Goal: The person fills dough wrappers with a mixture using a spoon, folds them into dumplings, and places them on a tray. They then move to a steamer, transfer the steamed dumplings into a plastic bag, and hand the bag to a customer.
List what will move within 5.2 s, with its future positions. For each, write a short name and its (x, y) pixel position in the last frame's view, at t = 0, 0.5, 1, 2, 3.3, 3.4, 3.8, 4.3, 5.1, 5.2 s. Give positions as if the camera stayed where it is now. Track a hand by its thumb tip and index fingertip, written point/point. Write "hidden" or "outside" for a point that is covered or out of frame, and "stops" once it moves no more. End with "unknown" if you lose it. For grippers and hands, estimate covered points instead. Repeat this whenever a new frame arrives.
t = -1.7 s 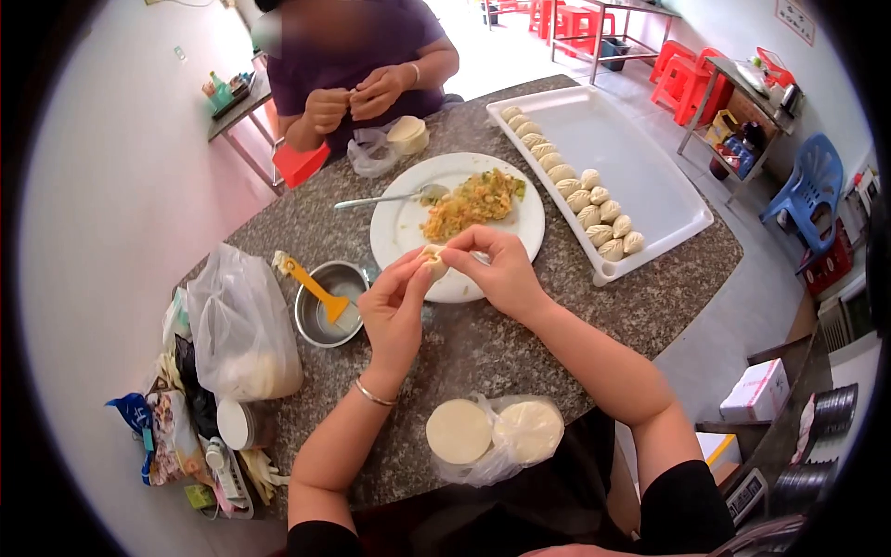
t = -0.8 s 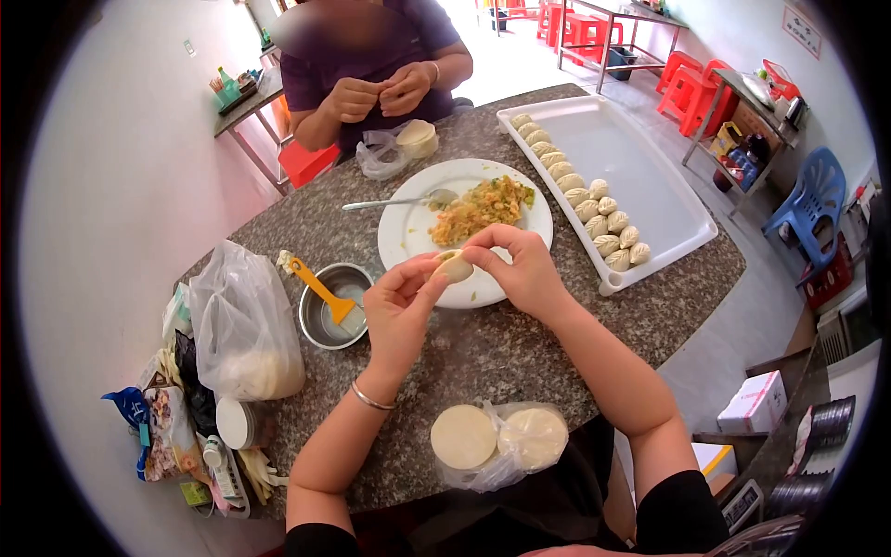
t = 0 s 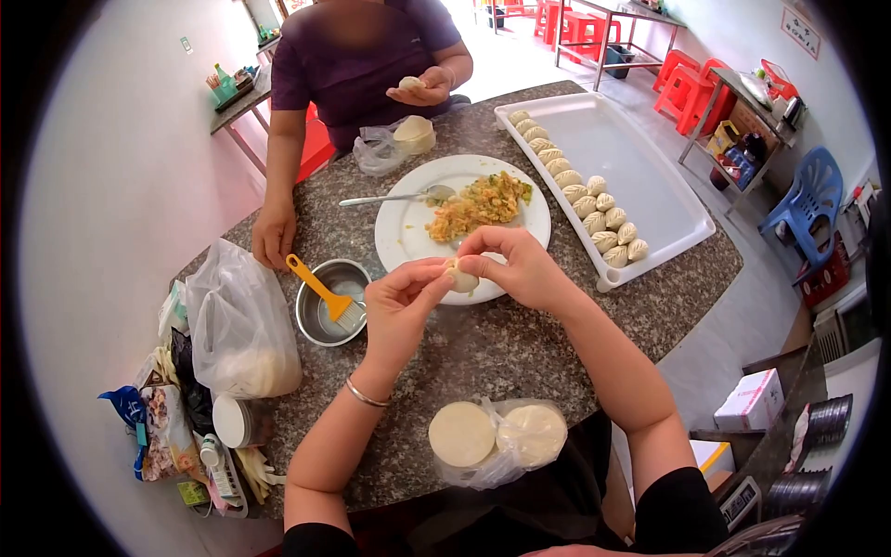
pleated raw dumpling: (461, 276) (464, 275) (461, 273) (459, 284) (450, 291) (458, 291) (454, 291) (573, 152) hidden hidden
left hand: (448, 278)/(449, 266) (446, 276)/(446, 264) (440, 273)/(438, 263) (446, 279)/(446, 269) (440, 284)/(444, 268) (444, 289)/(451, 268) (422, 277)/(451, 264) (408, 290)/(430, 270) (435, 443)/(418, 412) unknown
right hand: (464, 264)/(464, 260) (467, 260)/(466, 256) (463, 259)/(465, 254) (455, 270)/(460, 264) (455, 272)/(459, 265) (465, 271)/(470, 265) (482, 273)/(476, 253) (557, 161)/(567, 145) (658, 191)/(662, 176) unknown

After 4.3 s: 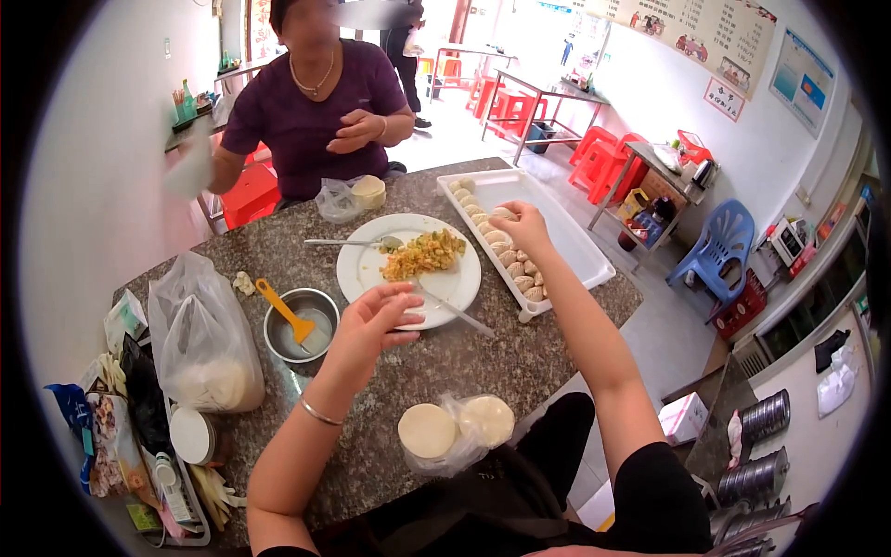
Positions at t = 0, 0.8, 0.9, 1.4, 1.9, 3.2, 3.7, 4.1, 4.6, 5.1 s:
left hand: (399, 296)/(408, 288) (406, 438)/(389, 412) unknown
right hand: (490, 221)/(498, 209) (566, 241)/(569, 231) unknown

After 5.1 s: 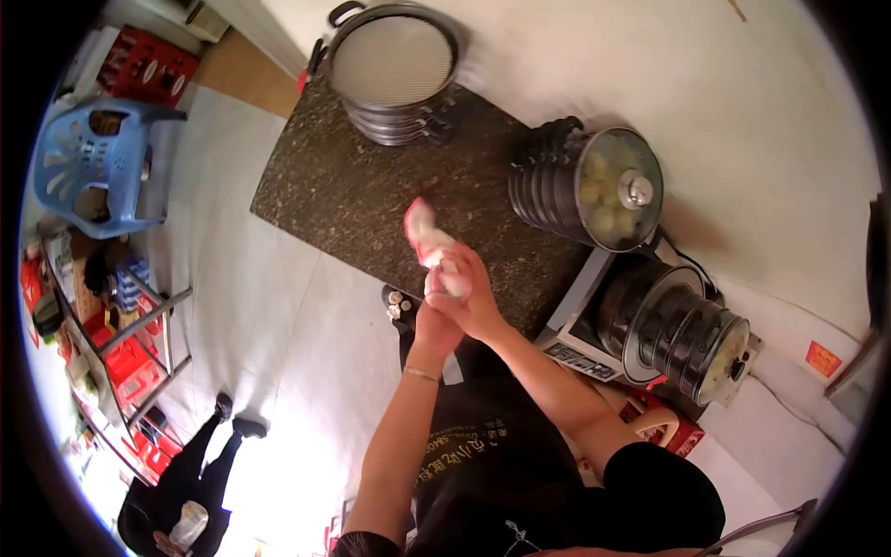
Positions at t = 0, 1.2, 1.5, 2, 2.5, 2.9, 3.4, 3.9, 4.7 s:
white cloth with pink trim: (436, 251) (447, 250) (505, 233) (496, 214) stops
glass lid with black knob: (727, 361) (727, 361) (727, 361) (729, 364) (756, 391) (715, 354) (707, 353) stops
metal steamer basket: (716, 356) (716, 356) (716, 356) (717, 357) (741, 372) (535, 322) (350, 233) (340, 206) (340, 206)
round tan mesh steamer liner: hidden hidden hidden hidden (753, 379) (545, 326) (351, 233) (341, 206) (341, 206)
batch of steamed dumplings: (723, 362) (723, 362) (723, 362) (724, 362) (748, 376) (542, 320) (351, 231) (342, 202) (342, 202)
left hand: (429, 279)/(449, 267) (509, 237)/(499, 241) (580, 264)/(558, 235) (732, 346)/(721, 347) (747, 371)/(737, 375) (421, 368)/(424, 373) (302, 279)/(312, 284) (300, 248)/(310, 248) (399, 333)/(405, 316)
right hand: (427, 305)/(436, 267) (515, 360)/(519, 342) (613, 408)/(610, 397) (750, 388)/(764, 376) (772, 408)/(784, 401) (729, 368)/(742, 358) (729, 336)/(747, 323) outside (436, 302)/(438, 289)

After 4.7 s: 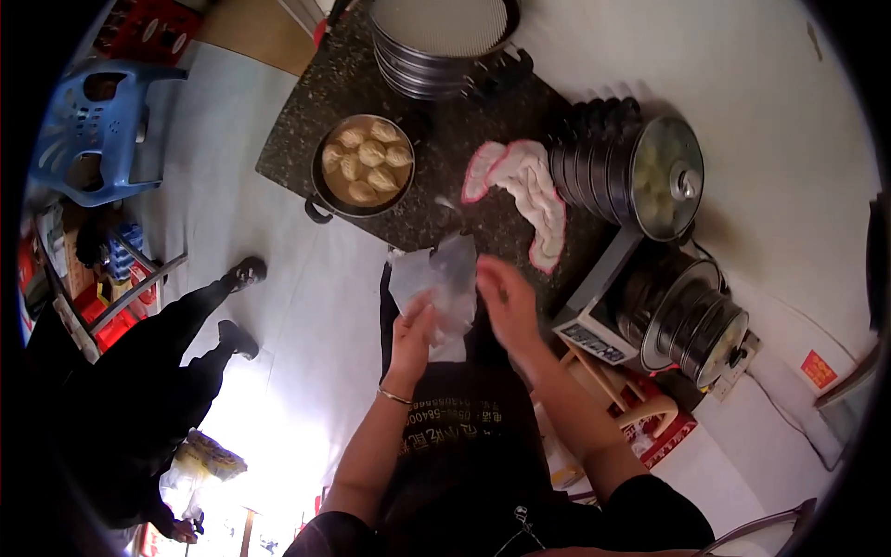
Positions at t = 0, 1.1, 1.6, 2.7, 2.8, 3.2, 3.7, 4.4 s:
metal steamer basket: (363, 166) (363, 166) (363, 166) (450, 236) (460, 251) (420, 199) (451, 169) (449, 180)
round tan mesh steamer liner: (365, 167) (365, 167) (365, 167) (447, 236) (456, 251) (420, 197) (451, 168) (419, 185)
batch of steamed dumplings: (366, 162) (366, 162) (366, 162) (443, 234) (452, 247) (421, 190) (452, 161) (415, 186)
clear plastic bag: (436, 290) (452, 286) (438, 297) (288, 185) (301, 176) (355, 214) (389, 180) (435, 179)
left hand: (430, 310)/(436, 291) (397, 305)/(400, 302) (435, 307)/(412, 281) (256, 226)/(250, 223) (277, 211)/(271, 206) (386, 283)/(386, 274) (422, 264)/(423, 259) (420, 233)/(416, 226)
right hand: (479, 279)/(480, 265) (512, 280)/(513, 284) (445, 277)/(446, 287) (517, 246)/(514, 260) (529, 264)/(520, 280) (489, 231)/(475, 244) (515, 217)/(500, 231) (472, 242)/(476, 234)

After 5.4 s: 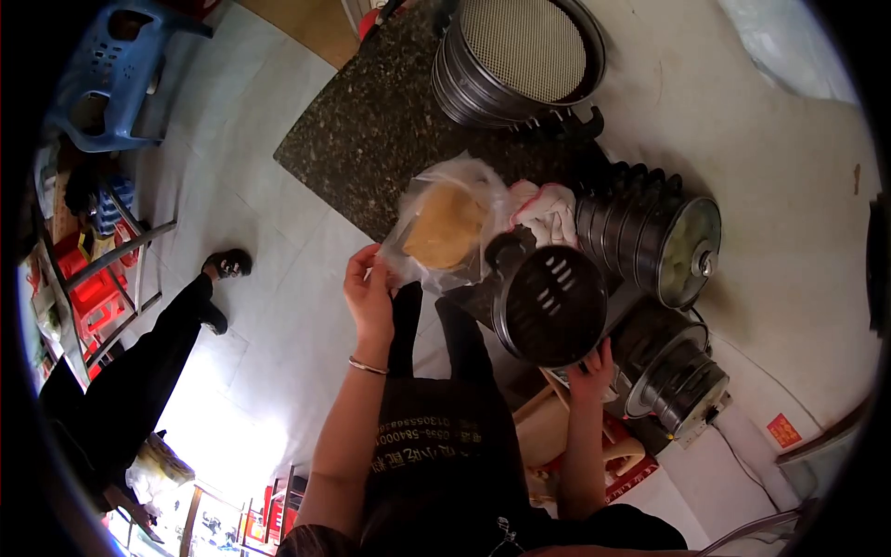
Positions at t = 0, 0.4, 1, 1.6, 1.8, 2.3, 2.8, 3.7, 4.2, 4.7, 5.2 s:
metal steamer basket: (551, 305) (592, 106) (554, 32) stops
round tan mesh steamer liner: (444, 227) (444, 227) (444, 227) (527, 183) (555, 46) stops
batch of steamed dumplings: (443, 234) (443, 234) (443, 234) (443, 234) (443, 234) (457, 216) (459, 224) (419, 176) stops
clear plastic bag: (445, 223) (432, 223) (438, 226) (420, 227) (436, 224) (436, 226) (440, 226) (427, 179) stops
left hand: (381, 258)/(379, 248) (394, 258)/(393, 248) (401, 267)/(403, 254) (388, 278)/(387, 259) (406, 295)/(410, 276) (399, 317)/(399, 312) (473, 278)/(469, 248) (428, 223)/(403, 200) (321, 349)/(314, 342) (294, 340)/(298, 334) (243, 301)/(254, 275)
right hand: (608, 340)/(599, 336) (663, 201)/(656, 182) (482, 240)/(487, 223) (611, 139)/(609, 117) (683, 86)/(695, 67) (477, 196)/(482, 189) (471, 287)/(468, 277) (500, 181)/(500, 174) unknown

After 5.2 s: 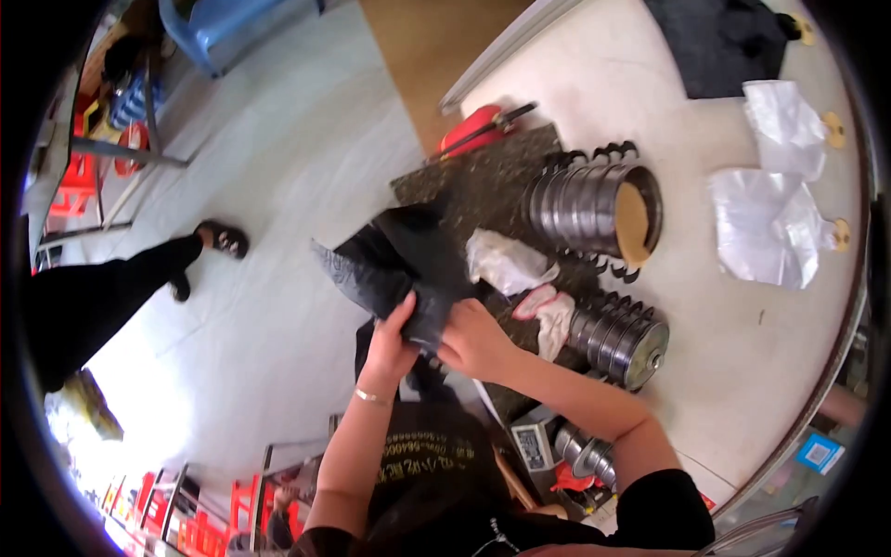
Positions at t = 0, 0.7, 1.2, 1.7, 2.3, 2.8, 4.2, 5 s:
batch of steamed dumplings: (504, 263) (504, 263) (504, 263) (499, 282) (506, 405) hidden hidden hidden
clear plastic bag: (507, 263) (507, 263) (507, 263) (502, 285) (500, 411) hidden outside hidden
black plastic bag: (400, 267) (484, 304) (512, 331) (393, 338) (561, 411) (458, 211) hidden hidden
left hand: (409, 299)/(417, 282) (487, 334)/(483, 320) (486, 342)/(482, 310) (359, 348)/(336, 339) (564, 455)/(554, 435) (350, 140)/(374, 98) unknown
right hand: (437, 347)/(440, 337) (489, 328)/(489, 326) (535, 327)/(535, 325) (539, 310)/(531, 306) (618, 366)/(621, 320) (655, 298)/(634, 289) unknown

